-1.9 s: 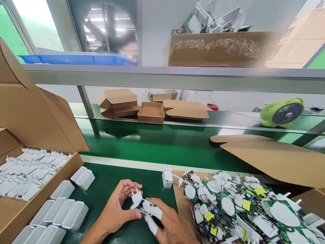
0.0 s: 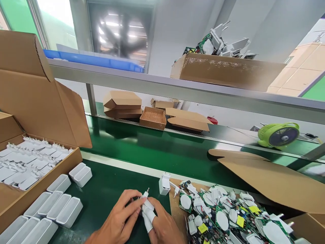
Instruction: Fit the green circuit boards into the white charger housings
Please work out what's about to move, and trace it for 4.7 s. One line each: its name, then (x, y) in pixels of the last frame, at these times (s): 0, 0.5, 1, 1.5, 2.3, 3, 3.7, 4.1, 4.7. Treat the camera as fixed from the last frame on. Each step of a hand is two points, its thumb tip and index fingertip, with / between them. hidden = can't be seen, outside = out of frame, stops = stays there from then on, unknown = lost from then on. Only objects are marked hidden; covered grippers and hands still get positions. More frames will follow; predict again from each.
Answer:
white charger housing with board and plug: (146, 205) (147, 203) (145, 203) (141, 209) (141, 206) (143, 207) (151, 201) (161, 178) (156, 185)
left hand: (135, 207)/(146, 198) (119, 186)/(121, 177) (132, 204)/(133, 187) (142, 221)/(135, 192) (137, 219)/(136, 189) (138, 215)/(142, 204) (155, 213)/(152, 182) (165, 195)/(161, 162) (162, 196)/(151, 161)
right hand: (156, 229)/(142, 210) (157, 214)/(145, 198) (152, 216)/(142, 202) (151, 208)/(140, 203) (144, 219)/(139, 204) (149, 220)/(143, 210) (169, 197)/(175, 180) unknown

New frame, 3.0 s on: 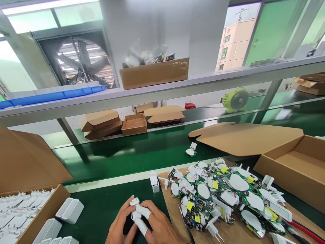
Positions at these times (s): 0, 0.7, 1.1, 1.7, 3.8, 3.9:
white charger housing with board and plug: (136, 209) (142, 200) (147, 176) (144, 184) (141, 182) (141, 182)
green circuit board with white plug: (191, 150) (191, 150) (191, 150) (191, 150) (140, 140) (140, 142)
left hand: (134, 219)/(136, 207) (148, 209)/(141, 183) (154, 189)/(146, 161) (149, 191)/(137, 164) unknown
right hand: (143, 219)/(135, 212) (160, 190)/(160, 172) unknown

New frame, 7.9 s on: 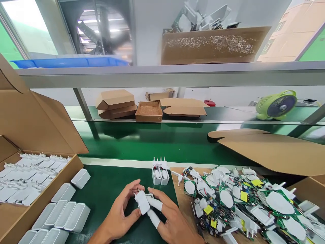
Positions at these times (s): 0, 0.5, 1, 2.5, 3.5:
green circuit board with white plug: (143, 201) (146, 196) (145, 197) (150, 188) (148, 199)
left hand: (141, 207)/(139, 182) (144, 191)/(140, 195) (136, 186)/(140, 186) (150, 221)/(142, 185) (146, 213)/(147, 188)
right hand: (155, 209)/(144, 199) (162, 221)/(148, 209) (157, 213)/(142, 202) (151, 201)/(146, 195) (150, 215)/(146, 193)

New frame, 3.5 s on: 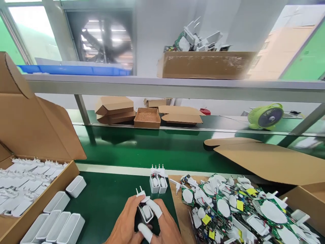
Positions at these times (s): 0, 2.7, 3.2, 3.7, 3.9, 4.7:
white charger housing: (145, 212) hidden (149, 183) stops
green circuit board with white plug: (145, 209) hidden (149, 179) stops
white charger housing: (76, 186) hidden (130, 213) (131, 211) (133, 209) (133, 210)
green circuit board with white plug: hidden hidden (145, 222) (150, 206) (143, 209) (142, 210)
right hand: (147, 225)/(144, 202) (218, 223)/(219, 210) (154, 241)/(146, 208) (159, 222)/(148, 201) (155, 221)/(147, 195) (156, 231)/(144, 206)

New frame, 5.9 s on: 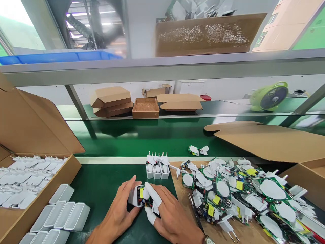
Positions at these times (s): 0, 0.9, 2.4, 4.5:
white charger housing: (135, 196) (139, 196) (144, 196) (145, 195)
green circuit board with white plug: (144, 196) (144, 196) (145, 192) (146, 183)
left hand: (136, 201)/(135, 177) (139, 200)/(143, 187) (139, 184)/(134, 195) (145, 204)/(137, 181)
right hand: (159, 213)/(144, 191) (149, 209)/(145, 190) (159, 210)/(145, 202) (150, 190)/(143, 188)

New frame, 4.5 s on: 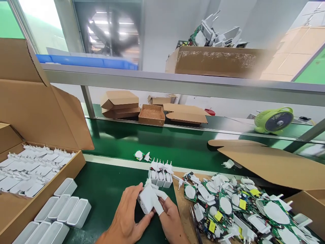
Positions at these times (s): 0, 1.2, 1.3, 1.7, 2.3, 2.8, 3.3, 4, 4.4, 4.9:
white charger housing: (147, 200) (146, 174) stops
green circuit board with white plug: (150, 188) (146, 170) stops
green circuit board with white plug: (141, 156) (129, 154) (127, 153) (143, 210) (142, 207) (144, 206) (149, 195) (144, 200) stops
white charger housing: (80, 213) (80, 213) (80, 213) (80, 213) (113, 197) (130, 200) (132, 194) (135, 200) stops
left hand: (147, 209)/(142, 185) (133, 154)/(132, 151) (131, 154)/(130, 151) (139, 197)/(138, 186) (111, 200)/(112, 206) (133, 220)/(135, 181) (131, 204)/(137, 182) (131, 206)/(142, 188) stops

